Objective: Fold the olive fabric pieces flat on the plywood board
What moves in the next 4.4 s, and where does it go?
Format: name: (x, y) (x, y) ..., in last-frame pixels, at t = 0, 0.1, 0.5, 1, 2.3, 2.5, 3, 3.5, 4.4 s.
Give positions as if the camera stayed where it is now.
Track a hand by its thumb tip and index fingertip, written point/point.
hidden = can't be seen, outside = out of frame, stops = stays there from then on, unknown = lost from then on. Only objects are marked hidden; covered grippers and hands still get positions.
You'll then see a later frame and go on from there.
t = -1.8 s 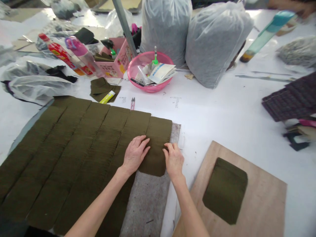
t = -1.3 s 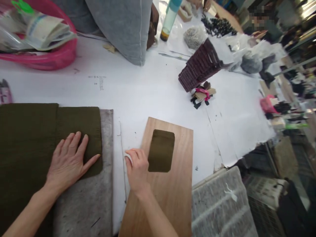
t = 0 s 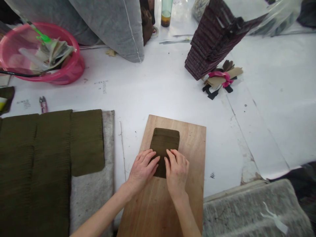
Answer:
small batch of olive fabric pieces: (162, 159) (162, 159) (162, 160) (164, 159) (160, 170) (160, 170) (152, 168) (115, 171) (81, 160)
left hand: (155, 164)/(159, 159) (155, 163)/(159, 157) (154, 163)/(159, 157) (155, 156)/(158, 154) (155, 158)/(156, 156) (153, 162)/(154, 161) (144, 162)/(142, 167) (103, 167)/(109, 168) (67, 159)/(67, 153)
right hand: (168, 162)/(167, 155) (167, 161)/(166, 154) (169, 161)/(167, 155) (173, 148)/(174, 145) (169, 160)/(167, 157) (169, 160)/(168, 157) (162, 162)/(162, 161) (123, 165)/(127, 156) (92, 150)/(97, 155)

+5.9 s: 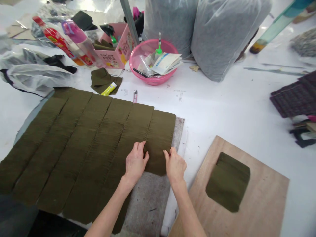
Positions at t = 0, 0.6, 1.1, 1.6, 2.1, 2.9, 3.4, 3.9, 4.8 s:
stack of olive fabric pieces: (228, 182) (228, 182) (228, 182) (228, 182) (228, 182) (228, 182) (226, 182) (227, 183) (216, 227)
left hand: (146, 151)/(146, 142) (148, 148)/(149, 148) (149, 146)/(152, 145) (150, 146)/(148, 144) (149, 146)/(147, 140) (173, 168)/(172, 150) (215, 178)/(220, 170) (218, 180)/(224, 168) (226, 233)/(219, 209)
right hand: (166, 151)/(169, 154) (167, 148)/(168, 146) (167, 151)/(167, 148) (167, 150)/(171, 141) (167, 149)/(170, 140) (215, 189)/(213, 179) (238, 175)/(248, 167) (241, 185)/(237, 179) outside/(239, 219)

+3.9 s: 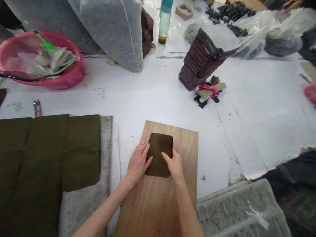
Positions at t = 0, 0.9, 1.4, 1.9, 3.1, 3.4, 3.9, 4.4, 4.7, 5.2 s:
stack of olive fabric pieces: (159, 155) (134, 199) (130, 224) (137, 224) outside (131, 227) (132, 233) (132, 224) (132, 235) (133, 219)
left hand: (150, 156)/(150, 145) (126, 201)/(133, 183) (121, 229)/(128, 206) (134, 231)/(137, 208) (129, 236)/(130, 211) (128, 232)/(131, 210) (130, 230)/(131, 208) (130, 226)/(133, 203) (131, 224)/(132, 204) (129, 219)/(134, 203)
right hand: (163, 152)/(164, 149) (141, 202)/(146, 181) (134, 215)/(134, 200) (147, 220)/(146, 202) (141, 222)/(141, 207) (139, 223)/(140, 208) (141, 218)/(140, 207) (140, 220)/(141, 208) (142, 214)/(141, 205) (141, 215)/(143, 201)

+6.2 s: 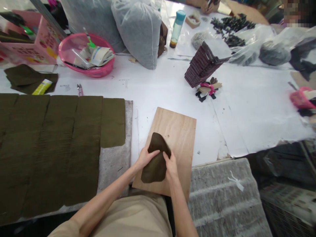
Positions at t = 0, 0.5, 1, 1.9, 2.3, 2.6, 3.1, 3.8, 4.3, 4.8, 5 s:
stack of olive fabric pieces: (156, 159) (165, 144) (165, 140) stops
left hand: (160, 151)/(159, 147) (166, 138)/(163, 133) (160, 136)/(159, 127) (158, 151)/(162, 149) (158, 152)/(161, 149) (158, 152)/(162, 149) (159, 153)/(161, 149) (163, 159)/(162, 150) (162, 160)/(162, 155) (160, 161)/(162, 159) (160, 161)/(162, 159)
right hand: (164, 153)/(163, 150) (172, 139)/(172, 138) (173, 139)/(174, 134) (169, 154)/(167, 150) (172, 159)/(170, 159) (167, 160)/(168, 165) (167, 158)/(167, 162) (175, 149)/(173, 150) (173, 144)/(174, 144) (171, 144)/(172, 149) (170, 144)/(172, 151)

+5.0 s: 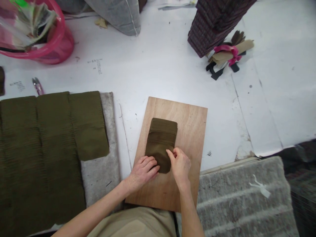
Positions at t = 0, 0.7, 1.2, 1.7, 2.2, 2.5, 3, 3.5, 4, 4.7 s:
left hand: (156, 171)/(159, 168) (154, 159)/(157, 154) (154, 151)/(158, 148) (155, 146)/(158, 140) (156, 146)/(156, 139) (156, 146)/(155, 140) (156, 146)/(153, 147) (155, 146)/(153, 146) (153, 146)/(150, 141) (150, 150)/(147, 138)
right hand: (169, 149)/(172, 156) (168, 149)/(172, 156) (171, 146)/(173, 145) (171, 147)/(172, 151) (171, 146)/(172, 148) (171, 146)/(172, 148) (172, 145)/(173, 141) (167, 146)/(169, 145) (171, 151)/(173, 150) (171, 151)/(174, 148)

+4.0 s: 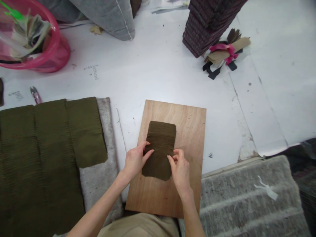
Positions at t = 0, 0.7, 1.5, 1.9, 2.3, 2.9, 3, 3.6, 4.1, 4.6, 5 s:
left hand: (152, 150)/(149, 145) (148, 154)/(146, 142) (146, 144)/(149, 139) (146, 140)/(149, 137) (146, 139)/(148, 138) (144, 142)/(147, 138) (144, 146)/(146, 141) (146, 152)/(149, 148) (146, 152)/(149, 148) (147, 151)/(150, 149) (148, 149)/(149, 148)
right hand: (171, 155)/(172, 153) (170, 155)/(173, 151) (155, 162)/(156, 149) (152, 161)/(153, 148) (151, 160)/(154, 146) (157, 161)/(162, 147) (158, 162)/(163, 147) (172, 157)/(171, 151) (172, 149)/(173, 145) (171, 145)/(172, 144) (170, 145)/(172, 145)

